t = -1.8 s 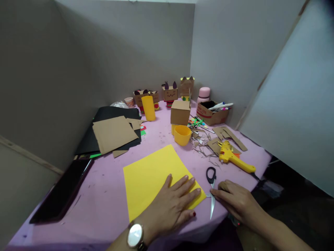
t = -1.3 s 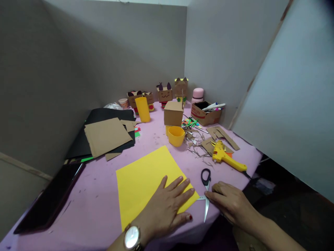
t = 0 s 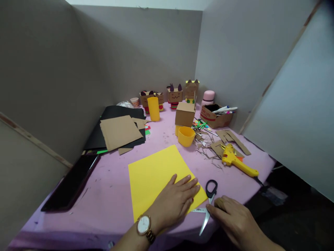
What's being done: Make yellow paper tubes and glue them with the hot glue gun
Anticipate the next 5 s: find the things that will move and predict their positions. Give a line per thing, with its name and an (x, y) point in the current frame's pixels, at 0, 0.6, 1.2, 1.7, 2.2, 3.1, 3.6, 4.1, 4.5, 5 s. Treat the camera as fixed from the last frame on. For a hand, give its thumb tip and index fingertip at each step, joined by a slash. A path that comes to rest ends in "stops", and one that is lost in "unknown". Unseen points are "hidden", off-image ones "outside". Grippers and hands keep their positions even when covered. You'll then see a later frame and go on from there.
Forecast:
black-handled scissors: (210, 205) (208, 211) (201, 212) (197, 216) (190, 221) (182, 229) (170, 234) (168, 236) (171, 234) (171, 226)
large yellow paper sheet: (164, 183) (163, 187) (164, 188) (164, 188) (164, 189) (164, 192) (164, 191) (164, 192) (162, 192) (163, 188)
left hand: (191, 201)/(203, 189) (184, 202)/(196, 194) (186, 205)/(194, 193) (186, 205)/(194, 193) (186, 207)/(194, 196) (175, 220)/(182, 202) (173, 216)/(182, 201) (171, 215)/(179, 203) outside/(159, 240) outside/(158, 225)
right hand: (215, 211)/(204, 208) (218, 222)/(204, 215) (215, 224)/(199, 215) (208, 228)/(194, 220) (201, 232)/(188, 225) (190, 238)/(178, 231) (184, 243)/(173, 237) (179, 248)/(170, 241) (182, 245)/(172, 238) (178, 235)/(170, 227)

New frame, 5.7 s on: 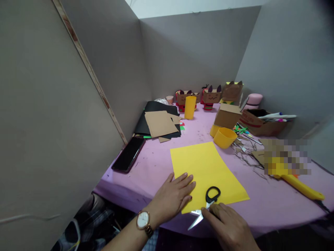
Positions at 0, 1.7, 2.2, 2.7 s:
black-handled scissors: (207, 208) (203, 158) (185, 127) (186, 131)
right hand: (215, 217)/(204, 212) (207, 157)/(203, 160) (183, 128)/(184, 125) (201, 188)/(205, 173)

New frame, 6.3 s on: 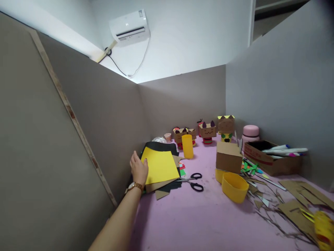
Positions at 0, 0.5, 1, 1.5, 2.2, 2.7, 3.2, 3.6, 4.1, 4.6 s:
left hand: (147, 156)/(141, 150) outside/(201, 245) outside/(214, 239) outside outside outside outside outside outside outside

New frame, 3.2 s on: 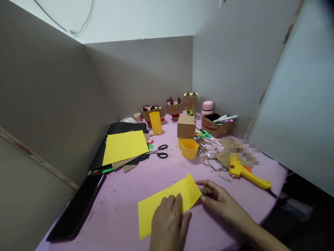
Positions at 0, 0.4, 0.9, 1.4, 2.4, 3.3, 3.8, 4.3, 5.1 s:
yellow paper strip: (169, 204) (170, 205) (169, 203) (167, 205) (169, 203) (178, 215) (167, 211) (95, 202) (174, 207)
left hand: (184, 213)/(181, 199) (183, 211)/(184, 204) (184, 212)/(184, 202) (189, 209)/(191, 205) (142, 224)/(142, 230) (152, 228)/(148, 205) (152, 215)/(153, 213) (114, 203)/(114, 197) (182, 213)/(182, 195)
right hand: (201, 197)/(195, 184) (203, 201)/(194, 187) (204, 194)/(196, 177) (199, 196)/(192, 196) (200, 194)/(198, 198) (209, 211)/(204, 189) (182, 244)/(167, 229) (180, 215)/(180, 189) (205, 183)/(203, 175)

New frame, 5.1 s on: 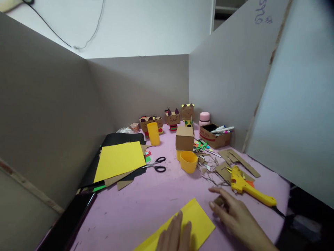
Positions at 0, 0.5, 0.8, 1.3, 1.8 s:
yellow paper strip: (175, 231) (175, 237) stops
short wide yellow paper tube: (189, 162) (189, 161) (195, 217) (209, 242) (198, 232)
right hand: (208, 201)/(205, 192) (196, 171)/(192, 174) (209, 230)/(207, 234) outside/(204, 205) outside/(200, 199)

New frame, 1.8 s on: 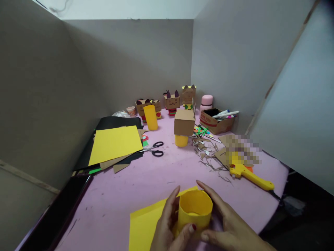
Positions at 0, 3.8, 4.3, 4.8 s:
short wide yellow paper tube: (194, 215) (192, 241) (193, 240) (184, 203)
right hand: (204, 238)/(197, 183) (204, 223)/(204, 235) (208, 224)/(200, 213) (212, 191)/(206, 193)

